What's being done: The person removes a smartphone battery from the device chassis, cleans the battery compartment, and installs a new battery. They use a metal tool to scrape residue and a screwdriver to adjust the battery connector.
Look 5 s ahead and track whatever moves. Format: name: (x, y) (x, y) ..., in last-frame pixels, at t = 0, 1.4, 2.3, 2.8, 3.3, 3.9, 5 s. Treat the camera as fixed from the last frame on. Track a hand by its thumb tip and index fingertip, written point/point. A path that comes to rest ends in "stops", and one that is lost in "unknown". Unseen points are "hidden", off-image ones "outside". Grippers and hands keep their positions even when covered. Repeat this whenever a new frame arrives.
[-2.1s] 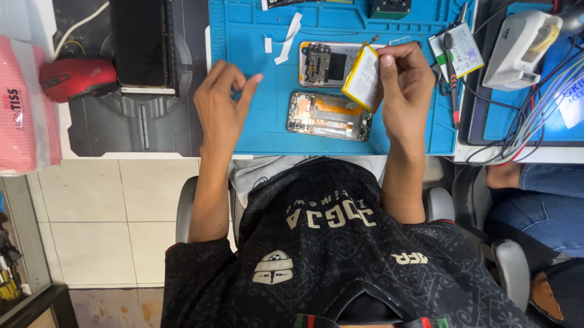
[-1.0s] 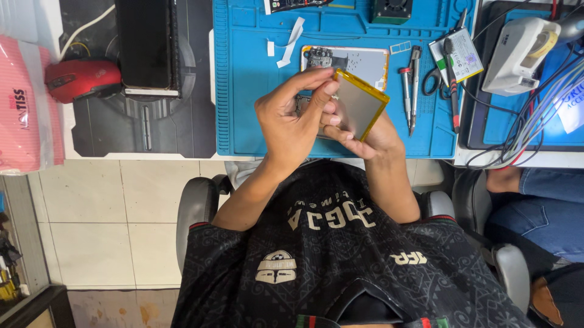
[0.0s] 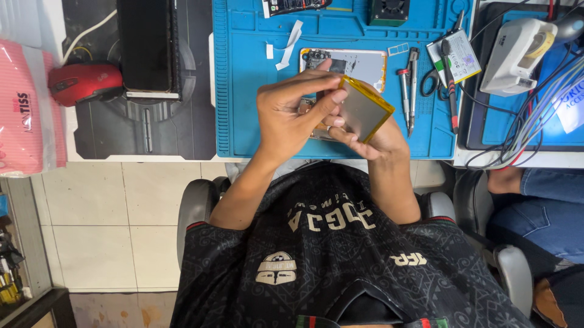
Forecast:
yellow-edged phone battery: (365, 109) (357, 94) (384, 82) (383, 90) (382, 91) (351, 112) (366, 136)
left hand: (341, 94)/(339, 77) (341, 88)/(338, 83) (243, 82)/(243, 68) (243, 85)/(244, 69) (252, 94)/(242, 80) (317, 122)/(309, 88) (357, 129)/(353, 129)
right hand: (350, 94)/(336, 87) (347, 72)/(337, 73) (415, 91)/(421, 77) (418, 97)/(420, 87) (416, 98)/(420, 90) (380, 122)/(397, 110) (377, 140)/(377, 121)

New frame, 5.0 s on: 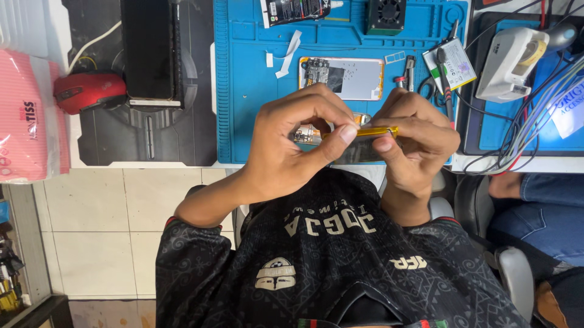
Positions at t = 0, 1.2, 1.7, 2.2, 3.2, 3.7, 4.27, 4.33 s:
yellow-edged phone battery: (363, 138) (354, 93) (387, 97) (396, 105) (385, 108) stops
left hand: (354, 131)/(350, 131) (324, 93)/(326, 89) (329, 121)/(329, 110) (344, 118)/(333, 115) (329, 108)/(331, 103) (327, 109)/(332, 105) (320, 113)/(329, 108) (321, 116)/(332, 107)
right hand: (374, 142)/(374, 123) (349, 117)/(363, 73) (377, 123)/(404, 82) (385, 129)/(405, 93) (373, 131)/(401, 95) (368, 128)/(403, 98) (365, 128)/(403, 97) (359, 128)/(392, 98)

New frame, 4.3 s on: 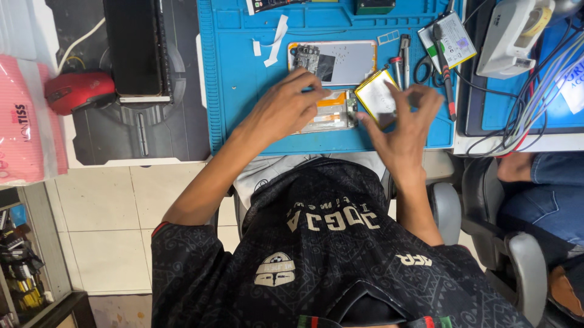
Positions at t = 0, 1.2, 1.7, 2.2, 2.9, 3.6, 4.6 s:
left hand: (313, 105)/(324, 96) (314, 139)/(323, 109) (313, 139)/(320, 132) (313, 138)/(310, 133) (315, 139)/(318, 134) (315, 137)/(307, 132) (314, 137)/(303, 132)
right hand: (353, 116)/(385, 83) (341, 146)/(344, 120) (341, 145)/(343, 130) (335, 143)/(338, 130) (334, 144)/(338, 128) (331, 139)/(348, 130) (332, 135)/(351, 128)

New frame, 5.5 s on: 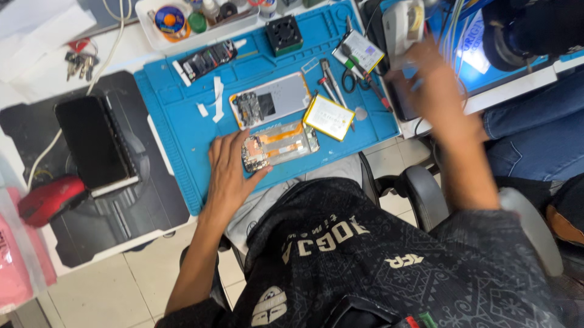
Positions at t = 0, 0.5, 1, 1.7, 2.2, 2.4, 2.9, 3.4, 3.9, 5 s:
roll of white tape: hidden hidden hidden (293, 117) (284, 144) (277, 139) (222, 142) (213, 146) (221, 144) (227, 145)
black-handled scissors: (353, 69) (353, 69) (353, 69) (353, 69) (353, 69) (353, 69) (353, 69) (353, 69) (353, 69) (379, 81)
left hand: (271, 171)/(245, 130) (273, 175)/(248, 134) (279, 155)/(261, 126) (318, 163)/(282, 101) (270, 150)/(268, 121) (266, 144)/(269, 131) (213, 132)/(213, 130) (198, 126)/(204, 124) (204, 125)/(212, 122) (213, 126)/(220, 122)

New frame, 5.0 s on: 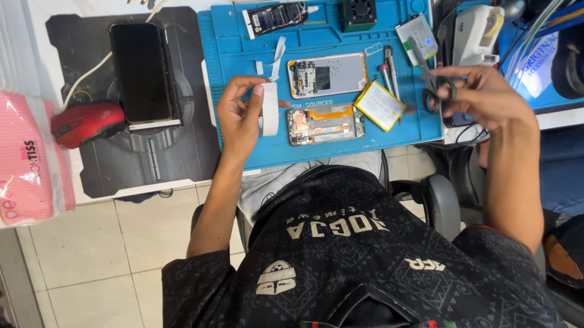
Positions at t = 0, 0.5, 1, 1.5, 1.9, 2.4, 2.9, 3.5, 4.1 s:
roll of white tape: (268, 109) (266, 108) (268, 108) (270, 110) (270, 110) (271, 110) (270, 111) (273, 116) (212, 97)
black-handled scissors: (432, 84) (339, 115) (333, 104) (319, 102) (317, 102) (318, 102) (318, 104) (320, 104) (376, 72)
left hand: (260, 86)/(267, 84) (258, 82)/(267, 80) (259, 83)/(270, 81) (260, 84)/(273, 82) (257, 84)/(274, 83) (258, 84)/(274, 84) (258, 85)/(274, 84) (269, 94)/(271, 93) (245, 84)/(241, 82)
right hand: (436, 95)/(427, 76) (363, 130)/(346, 110) (355, 114)/(333, 100) (348, 111)/(325, 100) (346, 113)/(325, 99) (347, 113)/(327, 100) (349, 112)/(326, 99) (348, 119)/(326, 100) (387, 96)/(375, 69)

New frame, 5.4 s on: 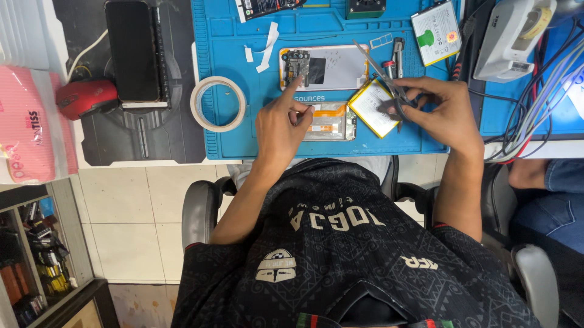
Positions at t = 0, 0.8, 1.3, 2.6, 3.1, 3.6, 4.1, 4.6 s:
black-handled scissors: (391, 87) (392, 85) (392, 83) (391, 83) (391, 83) (393, 83) (394, 83) (411, 85)
left hand: (310, 110)/(301, 77) (310, 109)/(299, 87) (311, 107)/(303, 87) (297, 96)/(294, 96) (305, 120)/(308, 110) (311, 128)/(304, 114) (313, 128)/(308, 111) (312, 125)/(315, 112)
right hand: (401, 109)/(397, 81) (402, 107)/(398, 80) (398, 107)/(397, 80) (400, 105)/(396, 80) (400, 105)/(396, 79) (401, 104)/(398, 79) (405, 106)/(400, 79) (412, 106)/(421, 82)

